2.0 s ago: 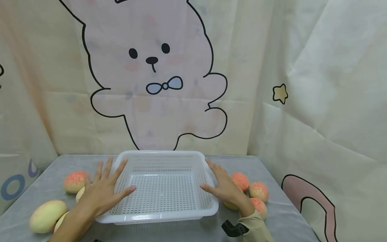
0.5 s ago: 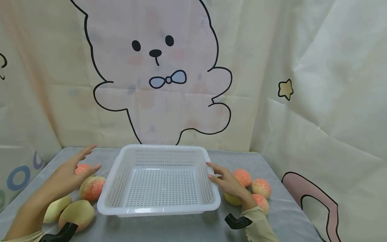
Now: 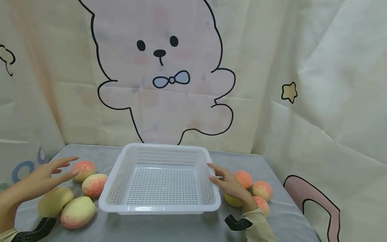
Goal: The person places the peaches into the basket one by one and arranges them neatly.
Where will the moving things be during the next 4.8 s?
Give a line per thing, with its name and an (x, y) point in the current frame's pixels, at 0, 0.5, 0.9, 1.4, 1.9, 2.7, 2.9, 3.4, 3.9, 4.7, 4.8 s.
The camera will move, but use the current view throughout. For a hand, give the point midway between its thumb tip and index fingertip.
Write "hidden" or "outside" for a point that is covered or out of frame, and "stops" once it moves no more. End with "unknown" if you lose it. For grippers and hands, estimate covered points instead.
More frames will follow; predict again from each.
yellow peach with pink tip: (56, 202) (56, 202) (56, 202) (56, 201) (55, 200) (57, 175) (59, 170) (72, 160) (94, 152) (123, 151) (126, 151)
left hand: (77, 166) (69, 178) (64, 189) (62, 194) (59, 193) (60, 169) (60, 167) (72, 155) (96, 148) (128, 149) (131, 148)

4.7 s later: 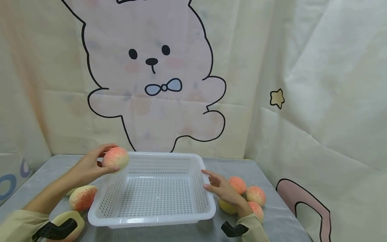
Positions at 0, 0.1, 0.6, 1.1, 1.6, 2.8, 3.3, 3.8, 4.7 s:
yellow peach with pink tip: (115, 159) (118, 159) (131, 160) (138, 161) (142, 167) (133, 178) stops
left hand: (120, 157) (123, 156) (136, 161) (143, 162) (146, 168) (137, 178) (142, 171) (132, 162) (80, 162)

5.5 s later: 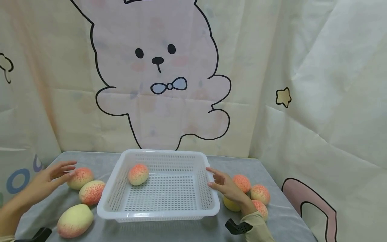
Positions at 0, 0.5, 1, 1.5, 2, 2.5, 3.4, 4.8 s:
pink and yellow peach: (80, 179) (80, 179) (79, 181) (74, 184) (73, 184) (69, 172) (75, 169) (123, 169)
left hand: (75, 170) (75, 172) (79, 174) (73, 184) (76, 182) (69, 169) (74, 166) (126, 167)

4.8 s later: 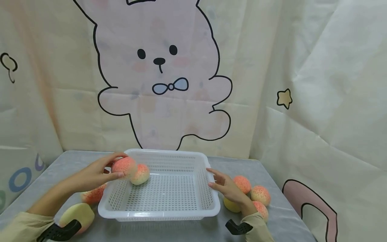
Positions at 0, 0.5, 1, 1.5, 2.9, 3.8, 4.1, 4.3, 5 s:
pink and yellow peach: (125, 169) (133, 178) (134, 183) (134, 185) (133, 191) stops
left hand: (127, 166) (137, 177) (138, 184) (139, 186) (137, 191) (134, 177) (125, 172) (116, 169) (97, 183)

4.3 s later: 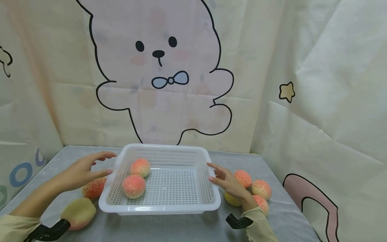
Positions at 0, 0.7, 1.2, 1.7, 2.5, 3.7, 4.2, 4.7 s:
red speckled peach: (94, 188) (94, 188) (93, 181) (91, 178) (100, 157) (145, 157) (151, 159) (155, 161)
left hand: (116, 165) (97, 179) (93, 178) (94, 178) (104, 155) (150, 157) (155, 159) (159, 161)

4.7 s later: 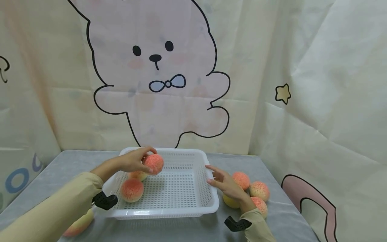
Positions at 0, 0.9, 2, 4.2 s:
red speckled peach: (153, 164) (158, 167) (157, 174) (156, 174)
left hand: (157, 164) (162, 168) (161, 174) (70, 209)

